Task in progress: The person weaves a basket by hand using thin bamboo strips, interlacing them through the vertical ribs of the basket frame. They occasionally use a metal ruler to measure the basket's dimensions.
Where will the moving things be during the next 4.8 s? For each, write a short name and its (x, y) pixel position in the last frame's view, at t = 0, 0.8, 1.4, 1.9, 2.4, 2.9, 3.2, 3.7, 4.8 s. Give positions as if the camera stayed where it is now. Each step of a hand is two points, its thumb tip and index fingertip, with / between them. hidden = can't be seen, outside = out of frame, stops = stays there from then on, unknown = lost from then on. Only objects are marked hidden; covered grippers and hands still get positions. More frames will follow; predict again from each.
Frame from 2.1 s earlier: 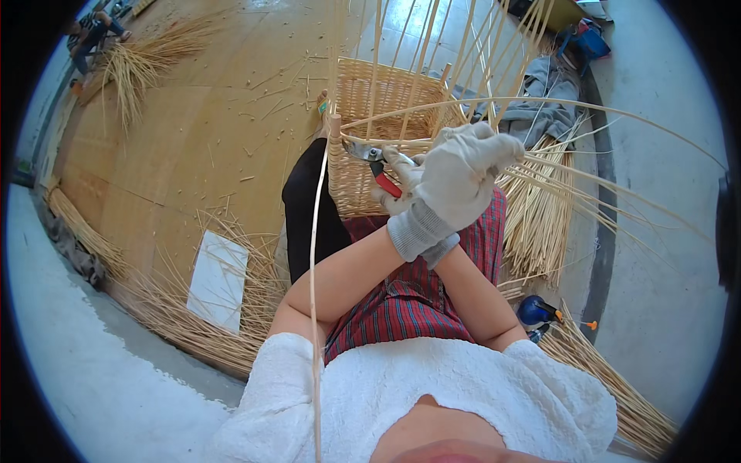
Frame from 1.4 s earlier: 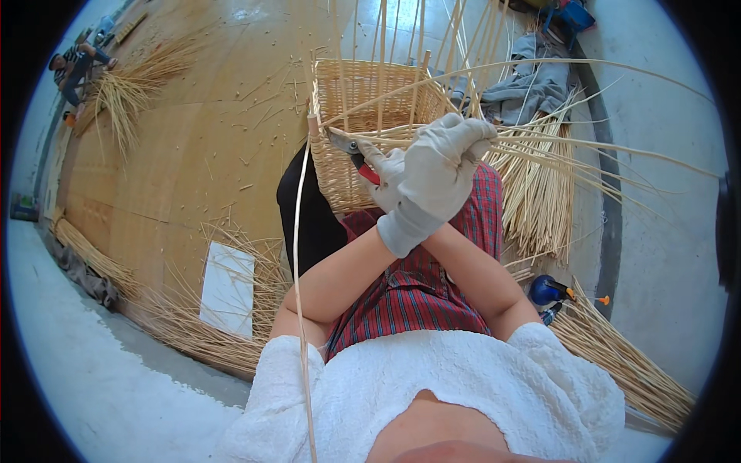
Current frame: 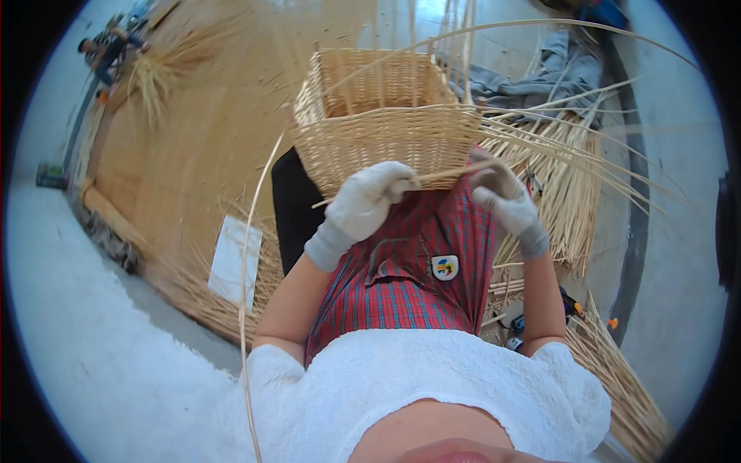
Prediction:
thin bamboo strip: (446, 175) (408, 117) (390, 92) (421, 113) (450, 112) (472, 114) (484, 116) hidden hidden
thin bamboo strip: hidden hidden hidden hidden hidden hidden hidden outside (585, 176)
left hand: (395, 185)/(413, 178) (334, 131)/(326, 91) (341, 111)/(340, 110) (352, 111)/(347, 103) (338, 143)/(337, 124) (398, 101)/(395, 114) (393, 119)/(385, 104) (342, 151)/(341, 142) (457, 199)/(464, 189)
right hand: (475, 190)/(472, 173) (454, 114)/(456, 110) (405, 55)/(412, 32) (468, 119)/(470, 107) (488, 111)/(489, 104) (454, 37)/(466, 14) (520, 122)/(518, 114) outside (709, 165)/(711, 150)

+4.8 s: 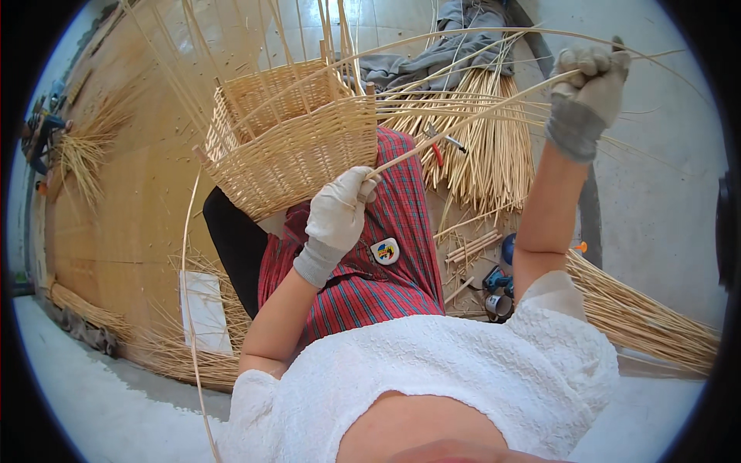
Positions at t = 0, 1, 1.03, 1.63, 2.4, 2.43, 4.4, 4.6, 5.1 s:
thin bamboo strip: (480, 115) (373, 149) (368, 147) (352, 126) (378, 119) (378, 118) hidden hidden hidden
long pale bamboo strip: (185, 295) (185, 295) (185, 295) (185, 295) (185, 295) (185, 295) hidden (233, 237) (344, 149)
long curved bamboo strip: (463, 31) (463, 31) (463, 31) (463, 31) (216, 31) (220, 33) hidden hidden hidden
left hand: (368, 182)/(372, 171) (288, 186)/(302, 179) (280, 188)/(292, 181) (267, 192)/(263, 172) (242, 147)/(241, 141) (244, 145)/(242, 140) (233, 172)/(207, 159) (234, 167)/(220, 148) (234, 163)/(229, 156)
right hand: (618, 56)/(615, 42) (322, 174)/(323, 167) (320, 172)/(320, 164) (295, 137)/(298, 130) (216, 73)/(207, 35) (216, 72)/(211, 30) (188, 216)/(185, 203) (253, 222)/(247, 223) (249, 117)/(245, 96)

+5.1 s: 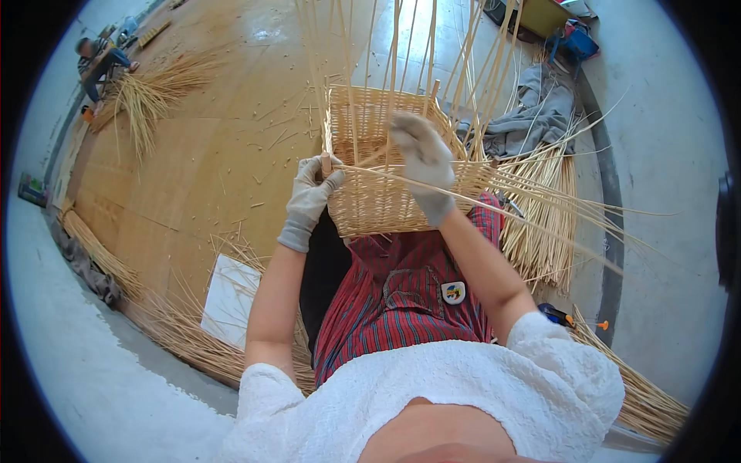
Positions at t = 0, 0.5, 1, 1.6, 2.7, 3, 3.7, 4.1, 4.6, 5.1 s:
long pale bamboo strip: (475, 203) (475, 174) hidden hidden hidden hidden hidden hidden hidden hidden
long curved bamboo strip: hidden hidden (548, 94) (548, 94) (548, 94) (548, 94) (485, 166) (490, 175) (497, 187) (520, 168)
left hand: (341, 174)/(337, 165) (340, 180)/(332, 175) (386, 154)/(379, 153) (433, 144)/(428, 144) (422, 148)/(418, 147) (352, 167)/(334, 160) (324, 168)/(319, 149) (357, 153)/(355, 163) (365, 128)/(338, 126) (403, 142)/(392, 149)
right hand: (389, 139)/(391, 118) (456, 160)/(454, 155) (430, 94)/(439, 64) (462, 95)/(465, 72) (448, 170)/(453, 147) (464, 154)/(482, 118) (450, 161)/(436, 163) (390, 91)/(386, 69) (449, 167)/(443, 162) (446, 84)/(451, 52)

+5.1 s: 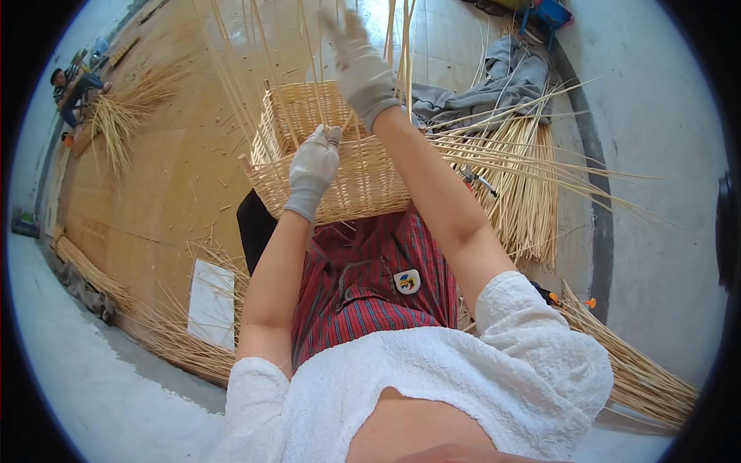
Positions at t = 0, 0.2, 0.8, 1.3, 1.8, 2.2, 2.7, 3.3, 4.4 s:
woven rectangular basket: (333, 153) (332, 154) (337, 153) (343, 153) (333, 155) (337, 157) (328, 150) (312, 140) (351, 120)
long curved bamboo strip: (464, 139) (474, 132) (502, 112) (493, 98) (311, 176) hidden hidden hidden hidden
left hand: (334, 131)/(327, 139) (334, 134)/(326, 134) (389, 132)/(383, 132) (391, 155)/(404, 119) (382, 152)/(387, 124) (380, 88)/(382, 64) (365, 153)/(361, 130) (77, 101)/(124, 61) (246, 54)/(268, 51)
right hand: (360, 65)/(359, 31) (450, 123)/(455, 109) (485, 102)/(504, 89) (488, 97)/(491, 84) (364, 165)/(357, 132) (393, 124)/(411, 107) (391, 182)/(391, 165) (414, 7)/(410, 20) (448, 68)/(432, 80)

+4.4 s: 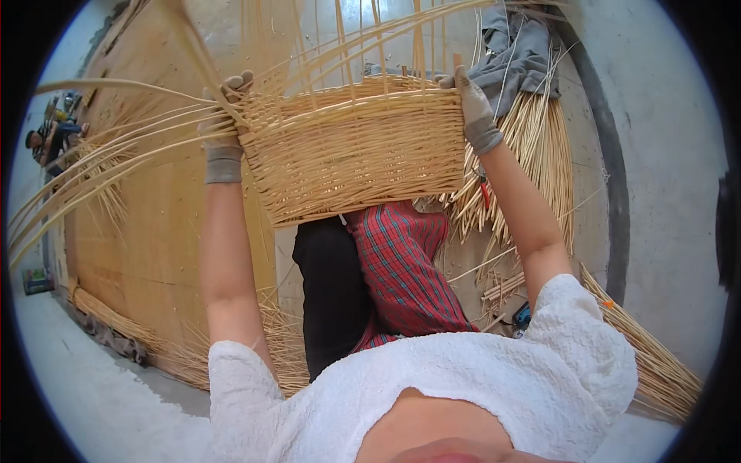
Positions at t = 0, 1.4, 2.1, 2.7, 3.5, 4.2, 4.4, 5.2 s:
woven rectangular basket: (353, 148) (351, 146) (348, 139) (339, 150) (346, 204) (340, 188) (343, 201) (355, 190)
thin bamboo strip: hidden hidden hidden hidden hidden (432, 244) (452, 183) (551, 198)
left hand: (211, 88)/(237, 76) (331, 142)/(320, 119) (344, 102)/(337, 92) (240, 157)/(231, 143) (262, 256)/(230, 237) (255, 251)/(239, 236) (282, 243)/(260, 228) (311, 204)/(292, 204)
right hand: (461, 69)/(443, 83) (408, 112)/(424, 81) (396, 116)/(422, 89) (418, 83)/(411, 75) (448, 165)/(456, 144) (379, 226)/(376, 224) (393, 186)/(390, 190) (198, 109)/(211, 96)

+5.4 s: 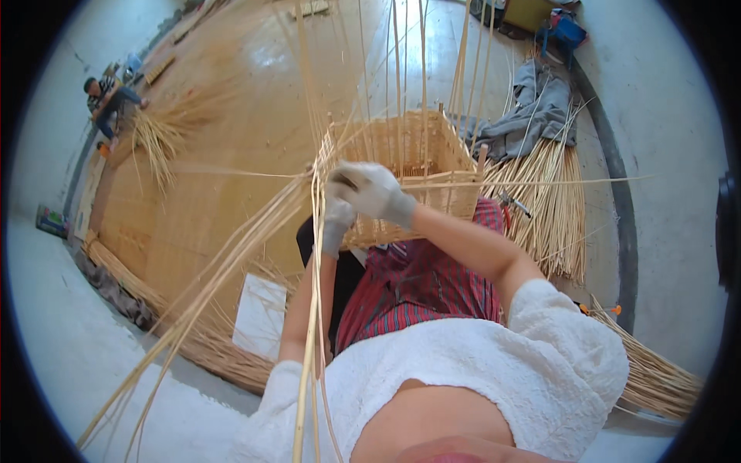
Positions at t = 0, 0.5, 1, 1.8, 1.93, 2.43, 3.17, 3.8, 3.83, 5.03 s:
woven rectangular basket: (399, 179) (405, 177) (404, 180) (415, 176) (408, 180) (411, 179) (407, 180) (408, 186) (408, 186) (409, 177)
thin bamboo strip: (498, 183) (498, 166) (498, 147) (538, 170) (545, 164) (487, 109) hidden hidden hidden hidden
thick bamboo strip: (311, 324) (311, 324) (311, 324) (311, 324) (311, 324) (311, 324) (311, 324) (311, 324) (311, 324) (277, 290)
left hand: (365, 187)/(352, 173) (365, 170)/(356, 180) (374, 166)/(358, 173) (417, 167)/(404, 167) (410, 151)/(390, 143) (453, 171)/(444, 176) (345, 217)/(330, 201) (299, 211)/(303, 212) (298, 211)/(301, 212) (287, 235)/(291, 220)
right hand: (335, 187)/(339, 181) (375, 108)/(370, 86) (445, 178)/(442, 170) (496, 169)/(498, 156) (495, 178)/(492, 170) (485, 121)/(485, 112) (506, 157)/(507, 155) (403, 248)/(398, 240) (374, 275)/(366, 268) (452, 161)/(432, 174)

